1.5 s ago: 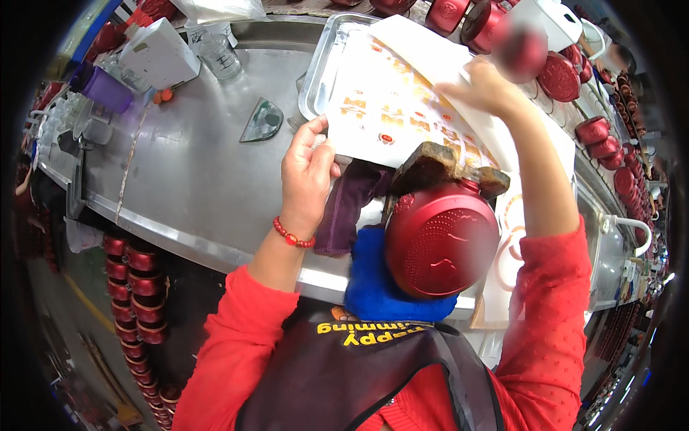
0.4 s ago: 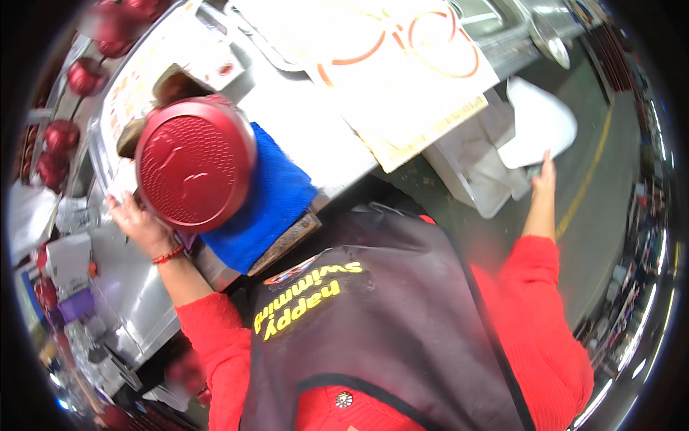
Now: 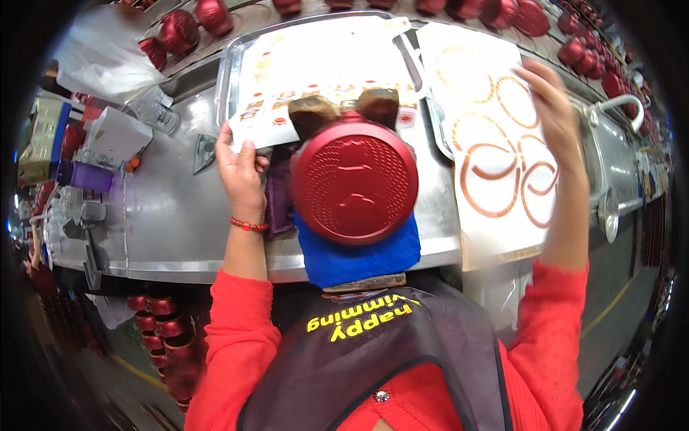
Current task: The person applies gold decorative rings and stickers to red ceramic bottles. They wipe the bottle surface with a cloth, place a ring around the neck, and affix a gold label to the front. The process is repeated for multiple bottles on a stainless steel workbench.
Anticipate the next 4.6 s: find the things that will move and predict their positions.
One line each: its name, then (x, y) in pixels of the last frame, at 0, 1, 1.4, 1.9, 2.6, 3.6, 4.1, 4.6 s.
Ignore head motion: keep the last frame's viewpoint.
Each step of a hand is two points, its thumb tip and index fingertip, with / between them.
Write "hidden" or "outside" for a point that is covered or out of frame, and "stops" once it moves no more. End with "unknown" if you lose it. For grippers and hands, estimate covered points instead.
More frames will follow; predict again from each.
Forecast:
gold character label decal: hidden (402, 26) (420, 14) (498, 82) (367, 192) (361, 190) stops
left hand: (248, 139)/(232, 123) (254, 143)/(235, 126) (252, 146)/(235, 129) (323, 167)/(300, 130) (359, 200)/(294, 147) (364, 210)/(289, 152) stops
right hand: (537, 98)/(522, 76) (404, 22)/(409, 28) (430, 8)/(438, 9) (503, 75)/(507, 72) (371, 152)/(379, 143) (358, 149)/(369, 138) (355, 152)/(362, 137) (352, 151)/(360, 137)

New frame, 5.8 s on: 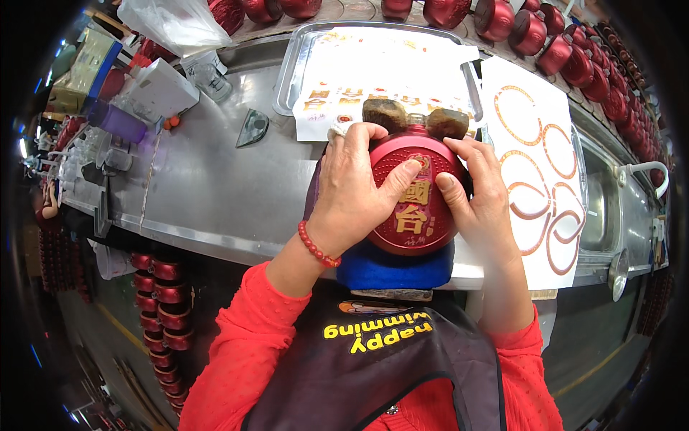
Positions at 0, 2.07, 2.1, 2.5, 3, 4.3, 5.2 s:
gold character label decal: hidden hidden hidden hidden hidden (476, 84) (514, 184)
left hand: (413, 166)/(378, 134) (316, 151)/(348, 141) (314, 150)/(345, 139) (345, 169)/(354, 140) (363, 184)/(365, 148) (365, 189)/(364, 148) (381, 178)/(369, 142)
right hand: (436, 175)/(450, 144) (559, 344)/(558, 344) (562, 343)/(562, 344) (583, 224)/(582, 203) (486, 91)/(466, 82) (489, 89)/(493, 96) (547, 160)/(562, 158)

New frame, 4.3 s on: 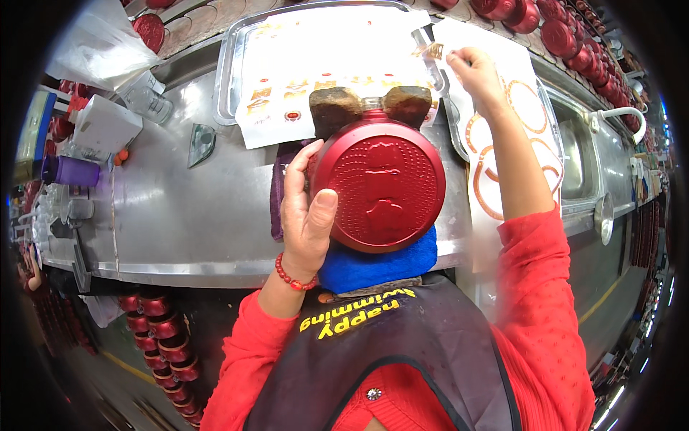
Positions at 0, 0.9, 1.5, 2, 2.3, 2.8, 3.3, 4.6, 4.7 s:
gold character label decal: (431, 51) (501, 177) (386, 185) (386, 186) (386, 187) (387, 187) (555, 210) (507, 301) (507, 301)
left hand: (329, 192)/(319, 144) (343, 175)/(323, 135) (390, 217)/(309, 156) (389, 217)/(308, 156) (391, 217)/(307, 155) (391, 219)/(306, 156) (331, 204)/(298, 150) (277, 194)/(256, 142) (278, 195)/(259, 143)
right hand: (445, 54)/(450, 60) (532, 136)/(547, 132) (391, 151)/(405, 139) (387, 155)/(405, 141) (388, 155)/(406, 143) (391, 151)/(406, 141) (575, 213)/(572, 218) (538, 273)/(538, 275) (547, 273)/(547, 274)

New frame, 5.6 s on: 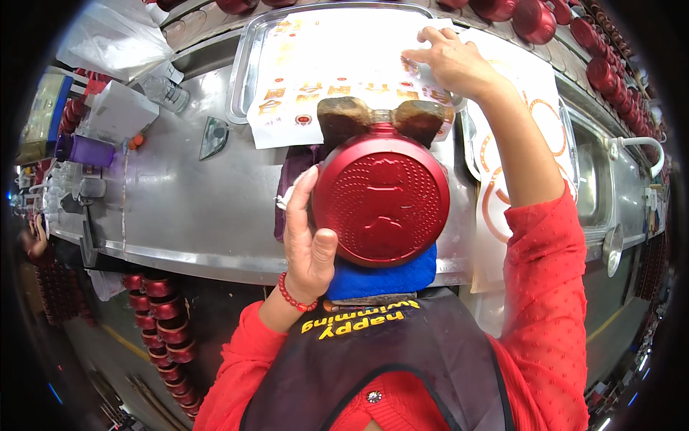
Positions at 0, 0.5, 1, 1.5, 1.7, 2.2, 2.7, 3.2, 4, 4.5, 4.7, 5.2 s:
gold character label decal: (410, 65) (446, 55) (488, 84) (512, 120) (445, 225) (390, 204) (386, 206) stops
left hand: (329, 236)/(308, 170) (342, 241)/(314, 173) (335, 230)/(314, 165) (344, 201)/(320, 150) (346, 201)/(317, 147) (386, 223)/(315, 159) (389, 228)/(313, 161) (384, 227)/(310, 159) (381, 182)/(335, 135) (379, 192)/(330, 135) (381, 169)/(342, 132) (391, 172)/(344, 132)
right hand: (443, 62)/(413, 54) (453, 42)/(460, 37) (493, 72)/(502, 77) (527, 126)/(538, 122) (481, 196)/(504, 184) (391, 163)/(403, 149) (376, 158)/(394, 144) (404, 128)/(413, 115) (410, 185)/(426, 138) (401, 219)/(437, 144) stops

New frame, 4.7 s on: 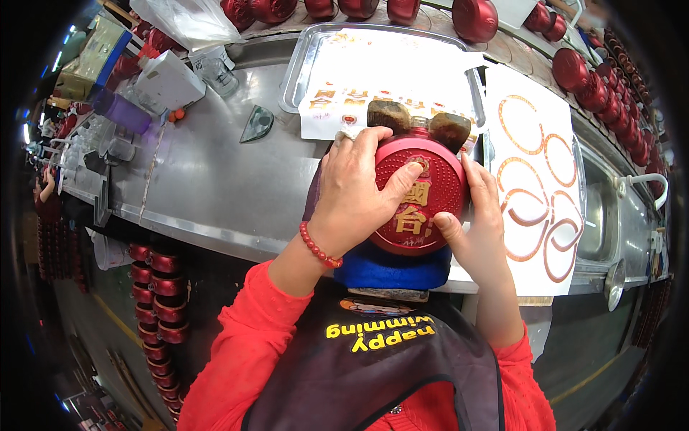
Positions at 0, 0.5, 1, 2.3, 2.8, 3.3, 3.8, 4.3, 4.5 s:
small green scraper: hidden hidden hidden hidden hidden hidden (406, 250) (427, 205) (397, 198)
left hand: (414, 169)/(384, 135) (423, 173)/(386, 134) (423, 168)/(385, 133) (414, 213)/(370, 132) (403, 213)/(364, 141) (407, 219)/(364, 139) (393, 225)/(369, 136) (394, 264)/(414, 248) (380, 260)/(376, 228)
right hand: (427, 217)/(465, 156) (429, 215)/(463, 157) (429, 213)/(463, 155) (422, 226)/(468, 160) (426, 220)/(468, 163) (429, 218)/(473, 159) (422, 263)/(417, 254) (438, 199)/(438, 185) (416, 208)/(409, 203)

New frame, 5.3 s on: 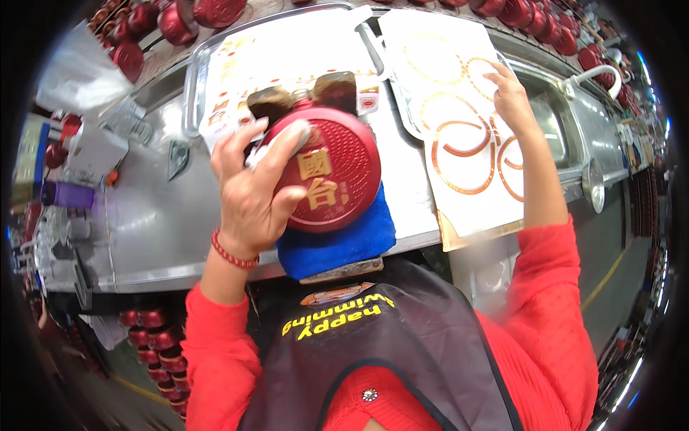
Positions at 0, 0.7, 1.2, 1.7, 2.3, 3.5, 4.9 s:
small green scraper: hidden hidden (474, 58) (450, 118) hidden hidden hidden
gold ring decal strip: (484, 79) (507, 89) (432, 119) (381, 138) (295, 118) (285, 123) (295, 116)
left hand: (309, 191)/(294, 130) (285, 213)/(271, 164) (428, 123)/(430, 64) (370, 152)/(359, 142) (281, 132)/(270, 144) (260, 152)/(254, 162) (305, 162)/(293, 120)
right hand: (498, 91)/(482, 72) (530, 102)/(533, 104) (470, 110)/(463, 105) (413, 145)/(412, 131) (335, 112)/(357, 113) (352, 156)/(335, 116) (358, 157)/(334, 120)

